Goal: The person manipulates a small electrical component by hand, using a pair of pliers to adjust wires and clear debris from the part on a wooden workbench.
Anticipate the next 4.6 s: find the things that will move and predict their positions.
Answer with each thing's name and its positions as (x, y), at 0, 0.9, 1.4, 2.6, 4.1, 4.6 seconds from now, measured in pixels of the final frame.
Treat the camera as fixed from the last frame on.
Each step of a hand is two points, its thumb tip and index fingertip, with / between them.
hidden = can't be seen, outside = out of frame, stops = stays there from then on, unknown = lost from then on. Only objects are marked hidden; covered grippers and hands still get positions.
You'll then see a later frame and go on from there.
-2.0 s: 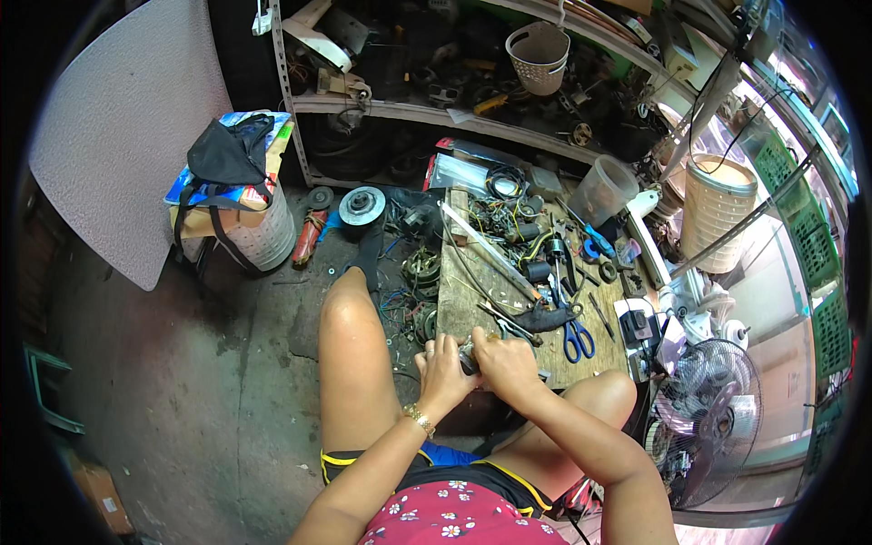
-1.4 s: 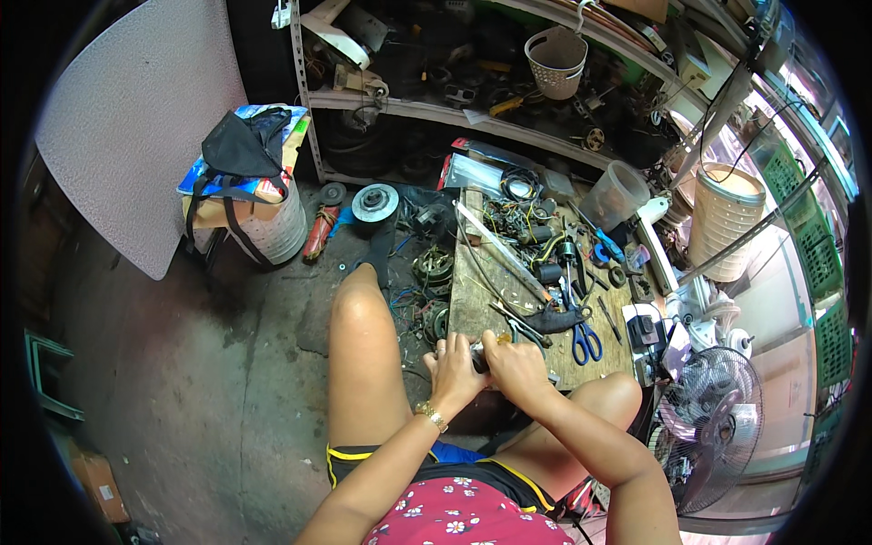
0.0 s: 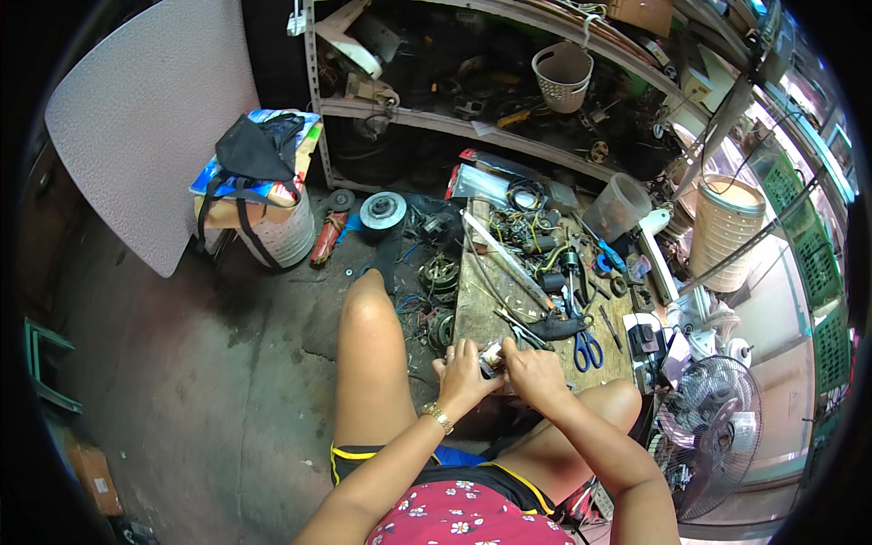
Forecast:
small copper-coil transformer: (490, 360) (494, 353) (536, 324) (496, 359) stops
small teal-handled pliers: (503, 353) (522, 335) hidden (513, 343) (515, 342) (545, 312)
left hand: (502, 378)/(480, 347) (498, 383)/(475, 342) (528, 352)/(524, 329) (484, 354)/(482, 350) (486, 381)/(487, 342) (479, 379)/(489, 340)
right hand: (513, 359)/(516, 352) (527, 332)/(528, 335) (543, 331)/(559, 296) (517, 350)/(516, 340) (515, 365)/(529, 343) (548, 332)/(543, 331)

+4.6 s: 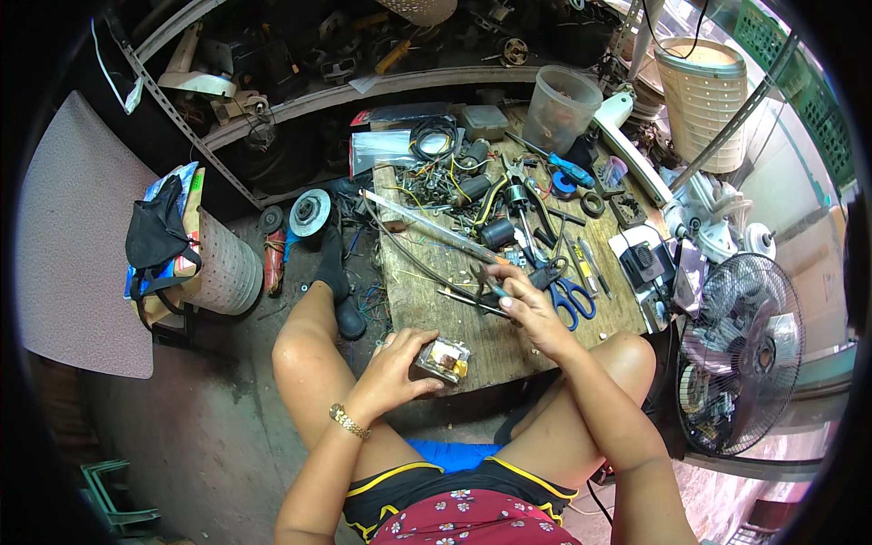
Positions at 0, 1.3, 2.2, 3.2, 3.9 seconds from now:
small teal-handled pliers: (492, 283) (473, 351) (474, 368) (465, 337) (460, 342)
right hand: (501, 309)/(499, 306) (498, 361)/(493, 354) (503, 360)/(496, 355) (466, 351)/(469, 336) (465, 359)/(462, 346)

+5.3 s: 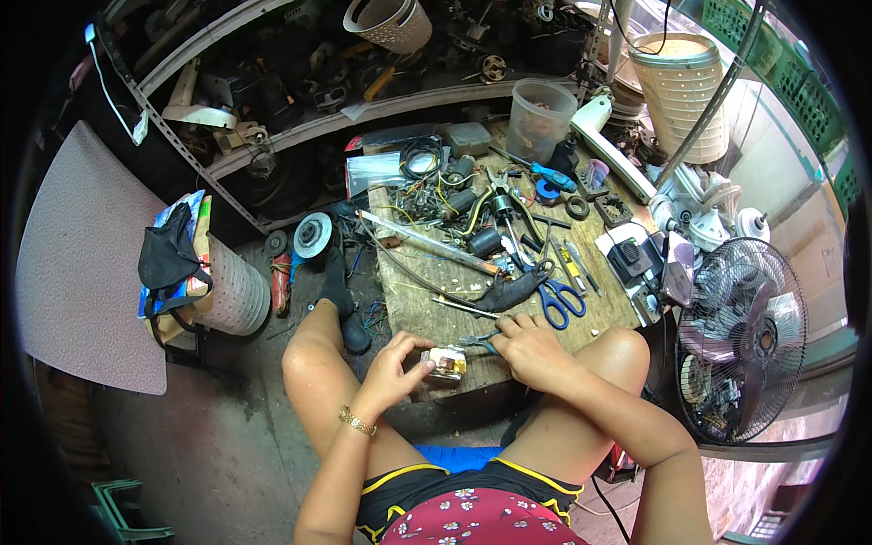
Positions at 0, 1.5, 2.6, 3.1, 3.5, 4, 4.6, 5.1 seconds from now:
small teal-handled pliers: (478, 343) (466, 339) (482, 347) (501, 364) stops
blue-handled scissors: (556, 297) (556, 297) (556, 297) (565, 294) (546, 296) (603, 290) (502, 349) (506, 342)
left hand: (433, 367)/(431, 346) (436, 358)/(426, 351) (429, 350)/(425, 347) (440, 333)/(436, 331) (425, 334)/(422, 332) (429, 333)/(426, 332) (429, 344)/(428, 343) (444, 338)/(442, 337)
right hand: (508, 351)/(500, 345) (495, 342)/(478, 333) (500, 357)/(496, 346) (532, 315)/(530, 309) (560, 299)/(559, 291) (632, 304)/(618, 283) (545, 355)/(522, 332) (547, 341)/(532, 332)

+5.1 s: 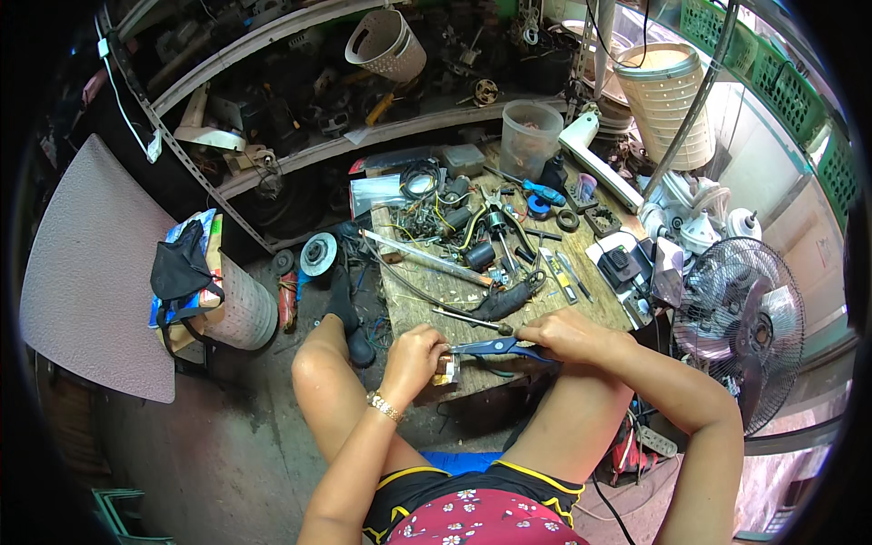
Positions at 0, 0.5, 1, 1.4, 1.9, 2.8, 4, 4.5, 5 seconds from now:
blue-handled scissors: (501, 346) (497, 345) (496, 346) (494, 349) (494, 350) (503, 370) (500, 385) (501, 399) (501, 380)
left hand: (443, 345)/(441, 344) (445, 336)/(443, 336) (439, 344)/(436, 341) (437, 343)/(436, 340) (434, 343)/(432, 341) (428, 386)/(424, 369) (437, 391)/(434, 387) (434, 393)/(434, 389) (433, 383)/(431, 369)
right hand: (540, 345)/(526, 337) (534, 344)/(520, 334) (531, 350)/(513, 334) (529, 351)/(516, 341) (528, 351)/(516, 335) (542, 381)/(530, 357) (540, 400)/(520, 378) (514, 414)/(503, 407) (539, 397)/(523, 371)

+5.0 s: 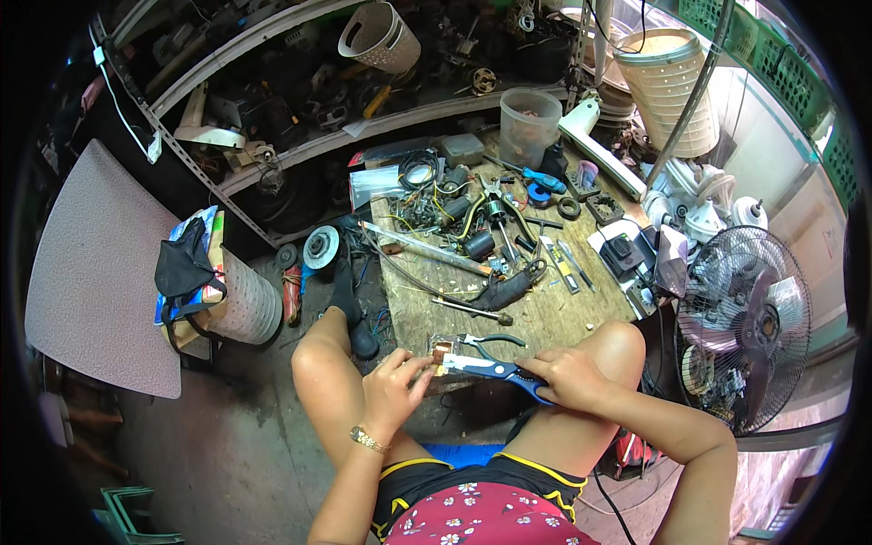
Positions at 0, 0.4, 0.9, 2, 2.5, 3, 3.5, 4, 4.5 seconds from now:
small teal-handled pliers: (489, 345) (489, 345) (489, 345) (466, 330) (465, 336) (465, 339) (444, 323) (426, 319) (453, 324)
blue-handled scissors: (501, 371) (494, 385) (521, 309) (536, 293) stops
left hand: (432, 375)/(430, 360) (438, 380)/(426, 365) (438, 355)/(420, 341) (445, 379)/(427, 340) (448, 353)/(431, 346) (441, 344)/(433, 346) (453, 370)/(431, 343) (454, 373)/(431, 345) (461, 372)/(431, 341)
right hand: (540, 388)/(523, 362) (521, 406)/(506, 377) (550, 330)/(541, 301) (489, 364)/(492, 345) (500, 364)/(501, 341) (511, 352)/(505, 347) (501, 342)/(492, 331) (487, 337)/(485, 328) (518, 351)/(501, 352)

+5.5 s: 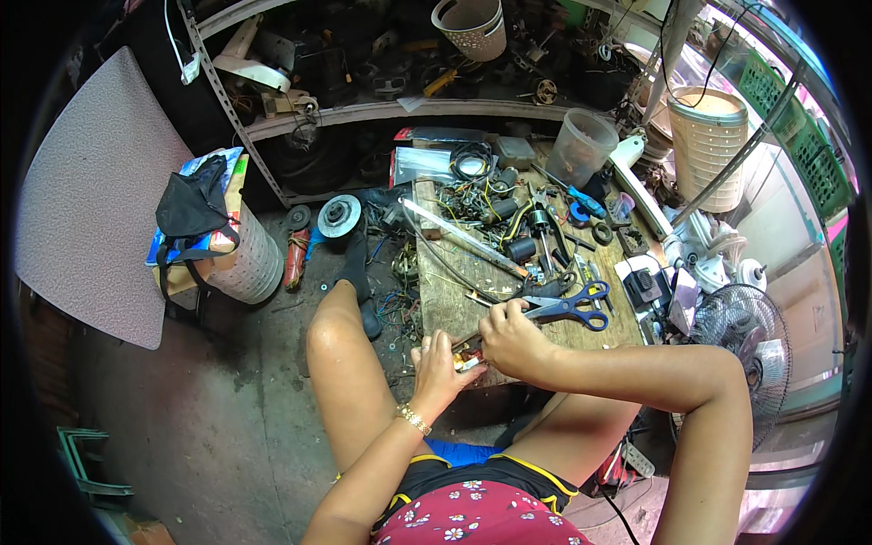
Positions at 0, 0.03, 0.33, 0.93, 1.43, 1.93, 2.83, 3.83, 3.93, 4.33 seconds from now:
small teal-handled pliers: (481, 341) (481, 340) (485, 342) (495, 339) (491, 339) (500, 341) (492, 348) (502, 365) (507, 365) (497, 337)
right hand: (495, 347)/(503, 334) (494, 347)/(503, 334) (503, 346)/(506, 342) (522, 339)/(522, 331) (507, 338)/(512, 328) (523, 348)/(520, 356) (507, 352)/(514, 346) (505, 381)/(499, 375) (510, 378)/(497, 374) (522, 336)/(523, 331)

